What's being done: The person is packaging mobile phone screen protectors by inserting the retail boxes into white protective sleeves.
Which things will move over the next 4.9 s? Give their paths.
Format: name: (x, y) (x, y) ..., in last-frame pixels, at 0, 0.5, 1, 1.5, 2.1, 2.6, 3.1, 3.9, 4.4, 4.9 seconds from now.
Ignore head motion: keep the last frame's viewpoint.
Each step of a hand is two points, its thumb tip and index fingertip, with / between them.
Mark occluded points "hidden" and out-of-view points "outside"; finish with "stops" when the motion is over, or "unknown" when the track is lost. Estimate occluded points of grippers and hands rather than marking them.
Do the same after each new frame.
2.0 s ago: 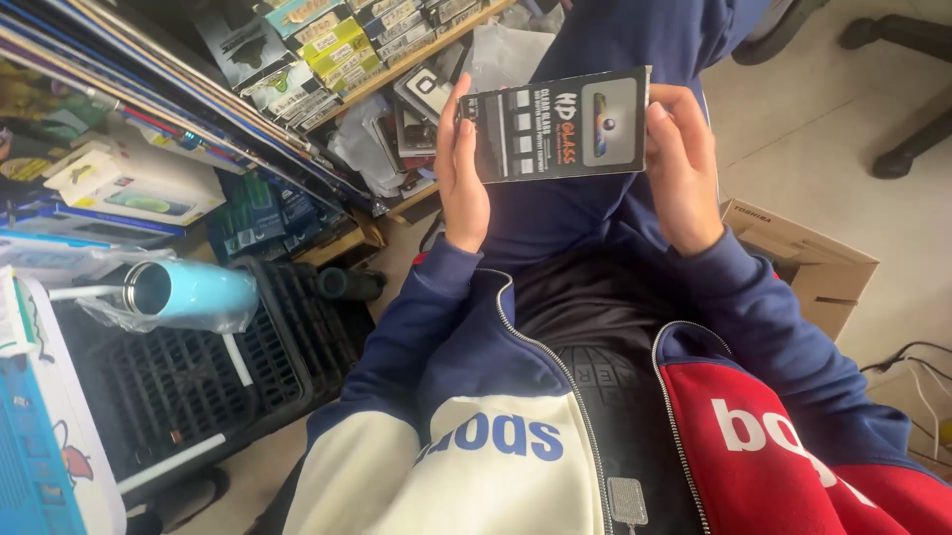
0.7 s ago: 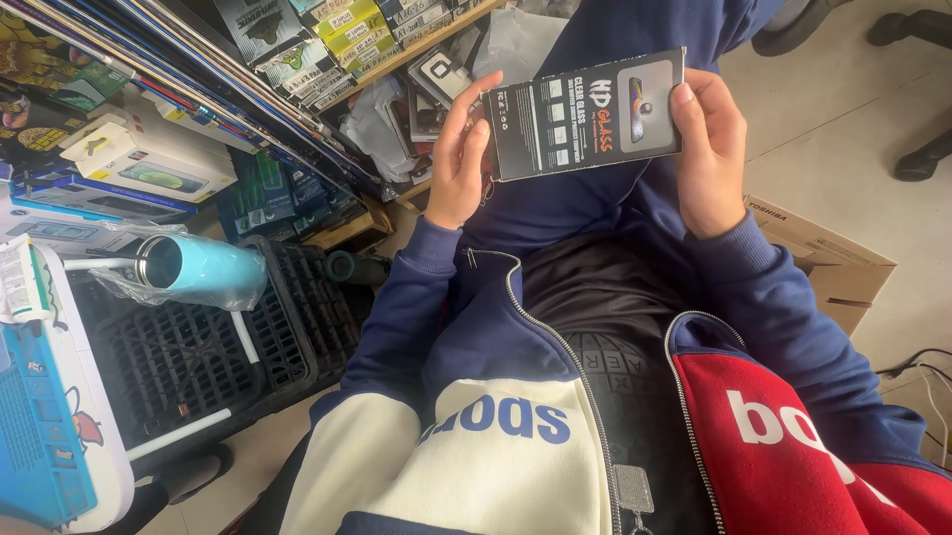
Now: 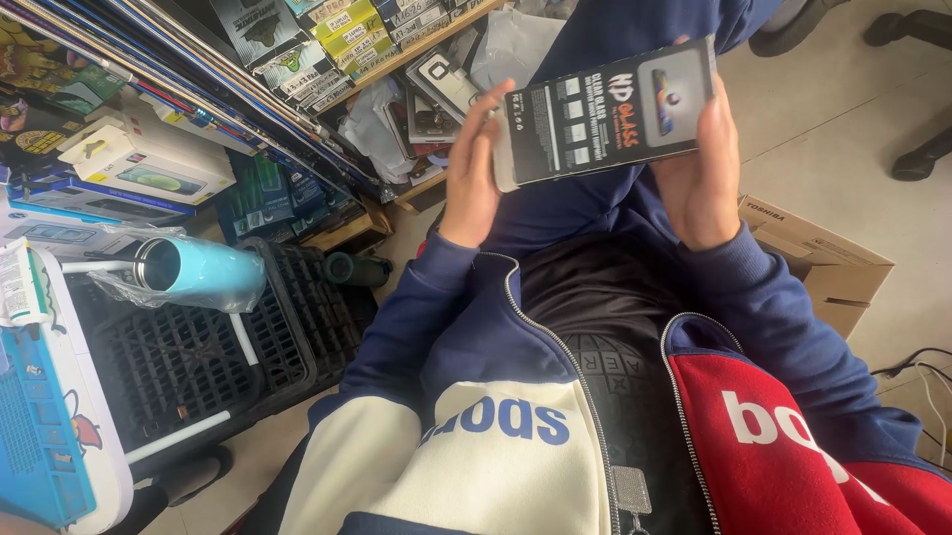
black HD Glass retail box: (607, 114) (707, 134) (665, 145) (802, 192) (901, 226) hidden hidden hidden hidden hidden
stack of white sleeved screen protectors: hidden hidden hidden (620, 207) (627, 163) (534, 111) (525, 139) (568, 182) (552, 185) (565, 178)
single white protective sleeve: hidden hidden hidden hidden hidden hidden hidden (588, 182) (600, 163) (590, 203)
left hand: (480, 132)/(509, 89) (568, 159)/(555, 121) (594, 168)/(635, 191) (601, 185)/(623, 172) (569, 138)/(574, 132) (507, 188)/(532, 158) (530, 173)/(544, 148) (564, 169)/(552, 124) (552, 165)/(574, 141) (580, 186)/(558, 210)
right hand: (708, 105)/(679, 47) (698, 208)/(780, 69) (621, 246)/(664, 133) unknown

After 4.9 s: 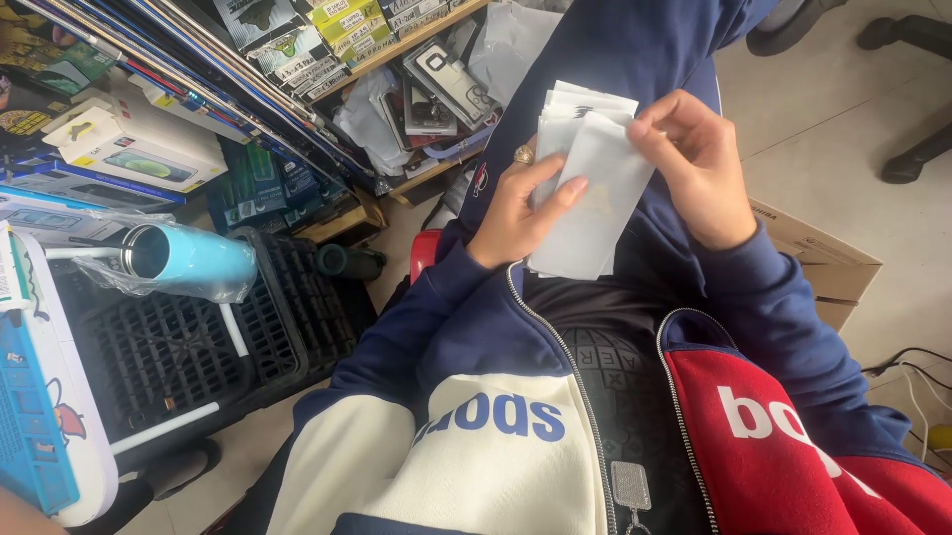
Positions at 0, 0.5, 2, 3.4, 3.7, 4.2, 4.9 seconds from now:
stack of white sleeved screen protectors: (568, 171) (572, 169) (565, 190) stops
single white protective sleeve: (592, 196) (613, 200) (561, 166) (549, 155) (559, 164) stops
black screen protector with gold print: hidden (669, 105) (634, 89) (609, 77) (626, 96) (639, 99) (637, 97)
left hand: (584, 178)/(560, 202) (603, 198)/(596, 199) (535, 154)/(549, 187) (521, 141)/(540, 171) (545, 157)/(528, 195) (550, 159)/(527, 197) (540, 157)/(545, 191)
right hand: (634, 123)/(640, 138) (706, 79)/(701, 102) (608, 160)/(567, 139) (602, 187)/(568, 163) (681, 96)/(716, 20) (616, 166)/(592, 120) (602, 176)/(574, 136)

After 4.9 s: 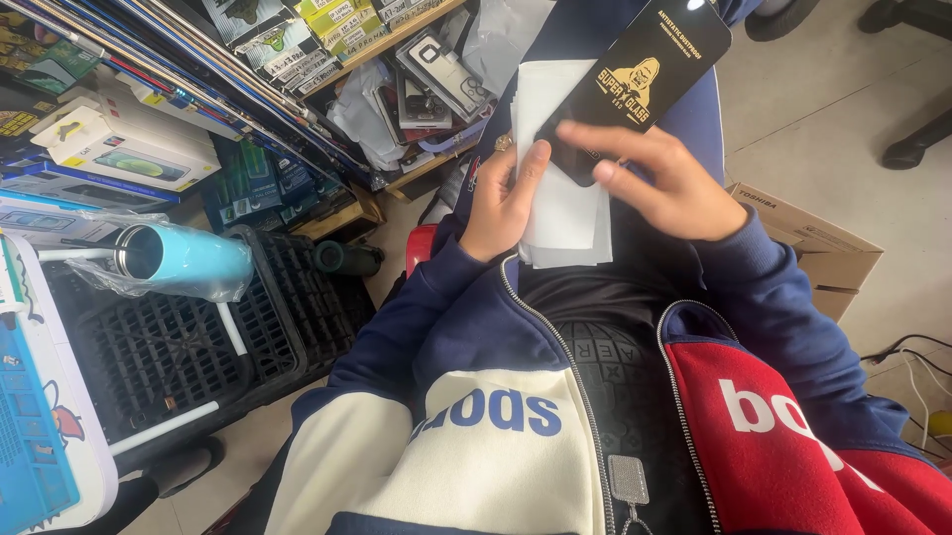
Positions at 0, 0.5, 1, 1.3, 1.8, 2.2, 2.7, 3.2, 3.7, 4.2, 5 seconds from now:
black screen protector with gold print: (634, 86) (615, 67) (620, 84) (619, 73) (634, 91) (637, 92) (617, 76) (621, 87) (617, 75) (636, 92) (634, 91)
left hand: (535, 149)/(541, 184) (528, 141)/(527, 175) (537, 148)/(527, 185) (525, 145)/(539, 169) (546, 153)/(523, 192) (546, 151)/(531, 187) (526, 143)/(534, 174) (537, 148)/(529, 185) (531, 143)/(518, 183) (541, 149)/(540, 183) (543, 151)/(543, 182)
right hand: (599, 168)/(569, 127) (592, 185)/(559, 151) (650, 109)/(685, 26) (585, 193)/(549, 163) (622, 131)/(625, 62) (591, 186)/(566, 129) (612, 152)/(584, 114) (660, 102)/(691, 18) (626, 136)/(599, 106) (589, 180)/(565, 134) (588, 184)/(558, 140)

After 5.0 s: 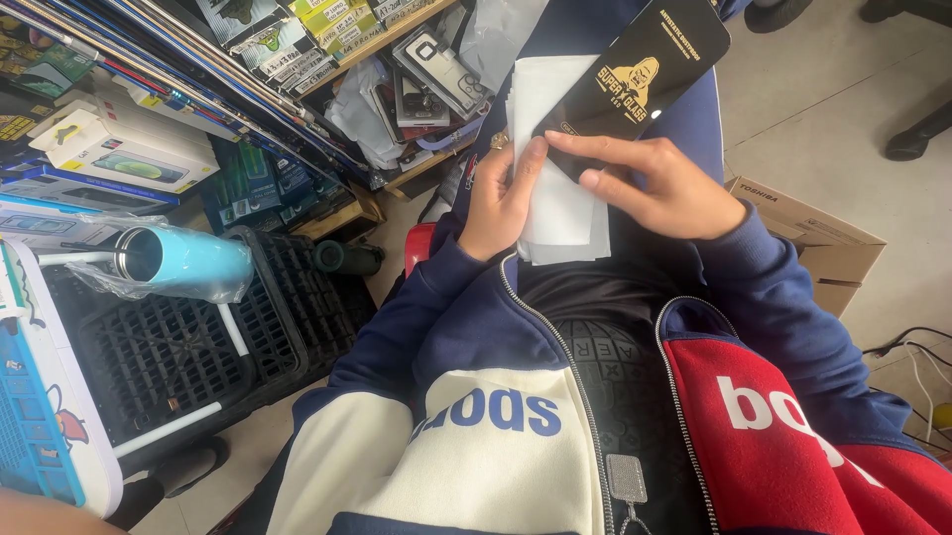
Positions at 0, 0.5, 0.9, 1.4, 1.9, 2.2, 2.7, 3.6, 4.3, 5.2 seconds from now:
stack of white sleeved screen protectors: (559, 180) (556, 177) (554, 175) (554, 173) (555, 175) (559, 181) (552, 189) (539, 187) (532, 181) (532, 182)
single white protective sleeve: (555, 153) (549, 148) (548, 148) (538, 141) (548, 149) (551, 154) (544, 164) (529, 161) (520, 152) (516, 154)
black screen protector with gold print: (631, 85) (621, 74) (619, 76) (606, 61) (613, 76) (613, 82) (610, 98) (589, 95) (574, 79) (570, 82)
left hand: (540, 147)/(540, 178) (531, 142)/(514, 183) (523, 142)/(538, 167) (512, 135)/(534, 159) (531, 140)/(518, 183) (521, 139)/(541, 160) (520, 158)/(540, 166) (500, 156)/(523, 156) (492, 149)/(518, 148) (491, 152)/(514, 151)
right hand: (585, 180)/(555, 135) (609, 148)/(592, 87) (630, 121)/(621, 70) (588, 181)/(553, 147) (652, 96)/(685, 10) (591, 178)/(551, 132) (605, 149)/(589, 81) (598, 169)/(560, 125) (597, 193)/(559, 161) (600, 166)/(567, 126)

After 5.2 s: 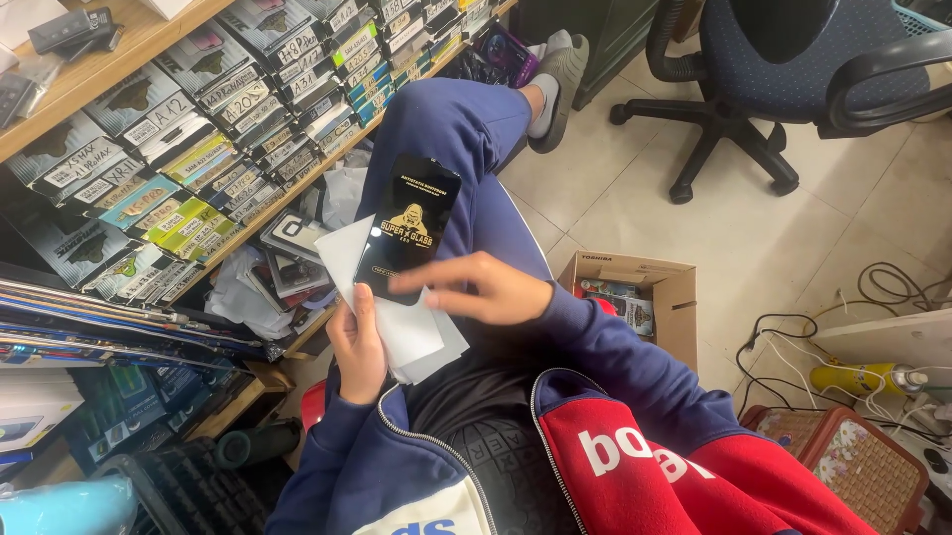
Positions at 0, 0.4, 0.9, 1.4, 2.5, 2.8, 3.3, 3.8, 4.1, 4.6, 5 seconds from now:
single white protective sleeve: (384, 294) (397, 298) (403, 300) (399, 297) (387, 291) (393, 288) (404, 288) (405, 293) (399, 292) (405, 302) (418, 303)
black screen protector with gold print: (408, 229) (427, 237) (435, 242) (433, 236) (414, 226) (419, 224) (436, 226) (442, 231) (435, 230) (454, 232) (500, 174)
left hand: (359, 300)/(382, 292) (373, 301)/(392, 292) (380, 300)/(397, 292) (377, 300)/(396, 290) (367, 289)/(389, 309) (370, 291)/(396, 294) (381, 291)/(403, 301) (383, 292)/(405, 309) (386, 292)/(390, 324) (392, 293)/(398, 322) (411, 300)/(421, 285)
right hand: (424, 296)/(389, 275) (441, 255)/(418, 213) (455, 231)/(440, 178) (428, 282)/(397, 251) (457, 222)/(468, 160) (442, 246)/(419, 207) (444, 245)/(428, 199) (431, 286)/(400, 260) (459, 219)/(482, 159) (456, 234)/(450, 238) (504, 187)/(486, 182)

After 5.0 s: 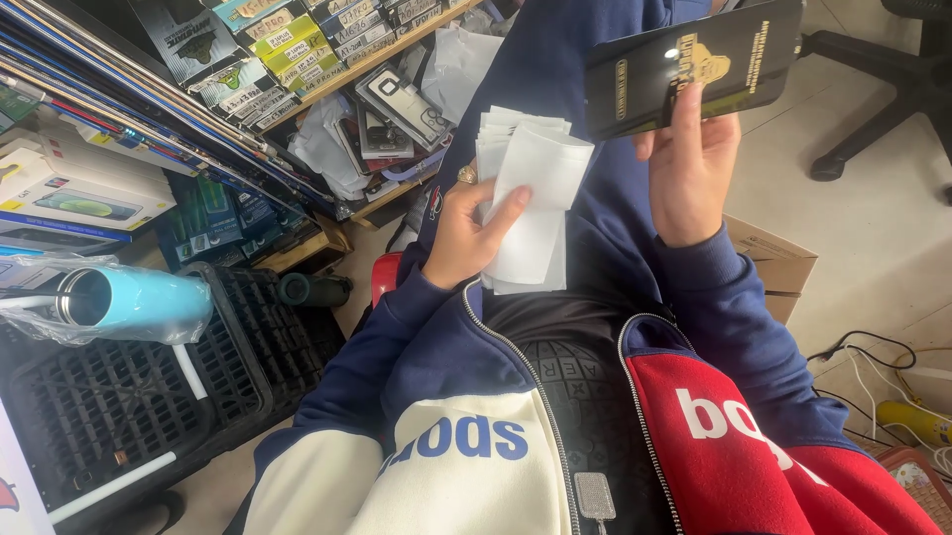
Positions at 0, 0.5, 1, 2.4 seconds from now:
single white protective sleeve: (530, 202) (536, 215) (540, 218) (766, 154)
black screen protector with gold print: (692, 67) (640, 93) (601, 122) hidden
left hand: (526, 197)/(537, 183) (527, 197)/(543, 188) (530, 195)/(542, 193) (511, 178)/(542, 186)
right hand: (692, 86)/(664, 75) (646, 103)/(627, 133) (596, 132)/(584, 148) (840, 122)/(833, 131)

